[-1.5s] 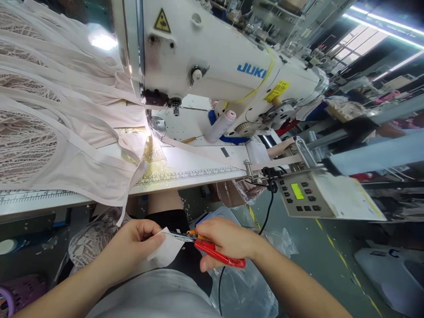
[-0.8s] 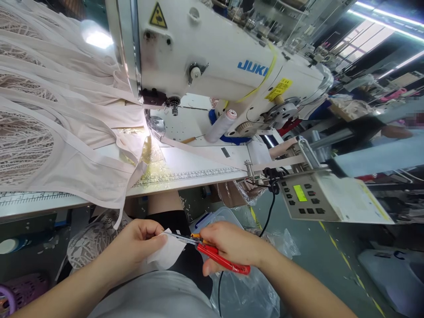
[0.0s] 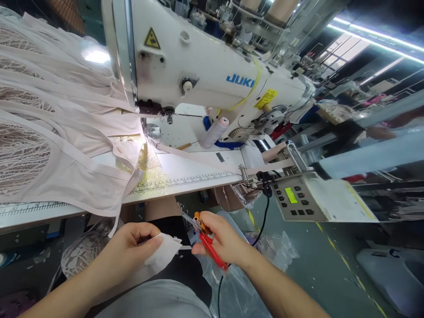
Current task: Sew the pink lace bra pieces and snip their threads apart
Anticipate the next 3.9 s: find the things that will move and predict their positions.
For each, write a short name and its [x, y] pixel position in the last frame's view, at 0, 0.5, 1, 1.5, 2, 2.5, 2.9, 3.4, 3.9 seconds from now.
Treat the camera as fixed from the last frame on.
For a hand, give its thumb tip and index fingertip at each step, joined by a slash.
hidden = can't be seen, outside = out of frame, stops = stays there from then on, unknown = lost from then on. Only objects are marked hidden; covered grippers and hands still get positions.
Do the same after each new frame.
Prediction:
red and orange handled scissors: [204, 236] [163, 223] [128, 223] [134, 196] [120, 206] [123, 221] stops
pink lace bra: [113, 261] [104, 264] [31, 273] [80, 252] [78, 247] [90, 238] [92, 234] [91, 226] [84, 240]
pink lace bra: [50, 168] [13, 161] outside outside stops
left hand: [167, 238]/[161, 253] [132, 200]/[139, 193] [64, 149]/[87, 152] [87, 208]/[102, 205] [73, 224]/[95, 214] [69, 225]/[91, 214] [71, 224]/[93, 210] unknown
right hand: [186, 251]/[205, 236] [146, 225]/[154, 221] [93, 228]/[109, 222] [142, 195]/[144, 196] [135, 188]/[124, 195] [127, 204]/[124, 207] [131, 203]/[120, 197] [134, 201]/[124, 194] [135, 201]/[119, 196]

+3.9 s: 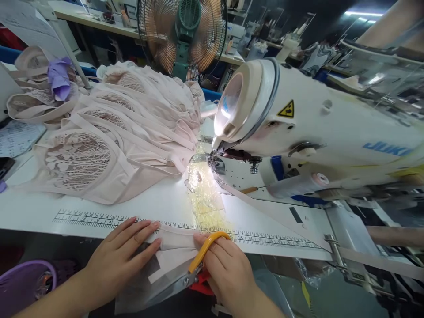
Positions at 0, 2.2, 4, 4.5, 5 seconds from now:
red and orange handled scissors: [196, 273] outside [229, 311] outside outside
pink lace bra: [156, 281] [145, 246] stops
pink lace bra: [96, 168] [96, 168] [70, 315] outside [128, 304]
left hand: [141, 249]/[161, 241] outside unknown
right hand: [208, 254]/[192, 240] outside/[301, 311] outside/[215, 312] outside/[202, 315] outside

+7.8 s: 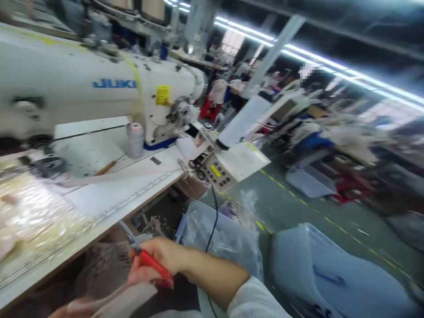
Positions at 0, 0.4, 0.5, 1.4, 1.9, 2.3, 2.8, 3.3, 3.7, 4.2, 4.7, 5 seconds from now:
red and orange handled scissors: [142, 254] [146, 258] [147, 258] [157, 266] [157, 262] [157, 258] [155, 260] [150, 254] [137, 278] [138, 282] [140, 286] [155, 282]
pink lace bra: [116, 296] [112, 303] [111, 305] outside outside [105, 317] [105, 314] outside outside outside outside outside

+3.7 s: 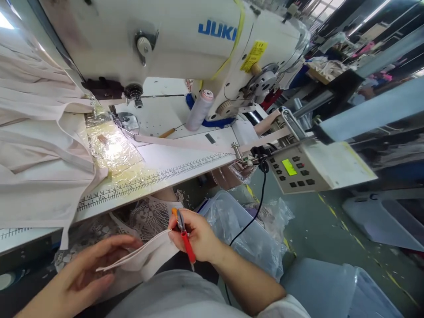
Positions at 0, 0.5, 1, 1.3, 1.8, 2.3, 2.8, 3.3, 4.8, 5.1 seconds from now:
red and orange handled scissors: [184, 236] [185, 239] [186, 243] [195, 245] [199, 246] [201, 242] [202, 240] [199, 238] [288, 195] [185, 204]
pink lace bra: [136, 263] [145, 266] [149, 269] [144, 273] [148, 274] [149, 272] [149, 271] [150, 269] outside outside

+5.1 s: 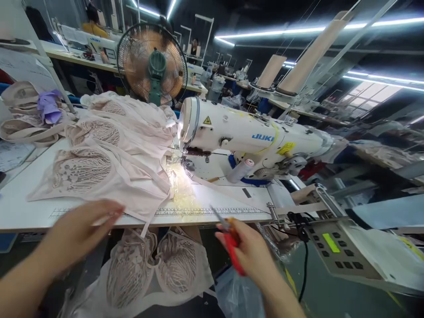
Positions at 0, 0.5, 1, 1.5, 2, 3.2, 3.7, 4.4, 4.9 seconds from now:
red and orange handled scissors: [229, 237] [191, 199] [202, 306] [207, 272] [195, 271] [218, 267] [221, 269] [224, 272] [229, 261]
pink lace bra: [99, 178] [99, 187] [139, 311] outside outside [149, 304] [143, 303] [133, 302] [144, 294]
right hand: [219, 230]/[227, 235] [176, 205]/[180, 202] outside/[201, 312] [201, 304]/[213, 276] [191, 308]/[207, 269] [208, 274]/[212, 266] unknown

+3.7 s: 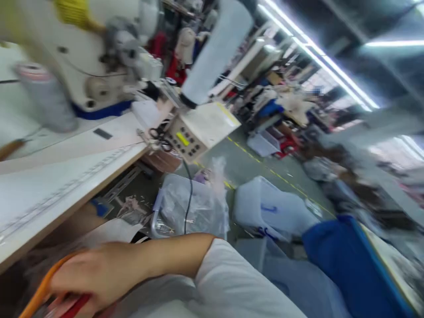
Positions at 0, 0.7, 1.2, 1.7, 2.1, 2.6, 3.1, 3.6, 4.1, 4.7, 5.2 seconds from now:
red and orange handled scissors: [96, 281] [110, 267] [99, 264] outside outside [103, 296] [112, 294] [109, 290] outside [112, 300] [114, 300]

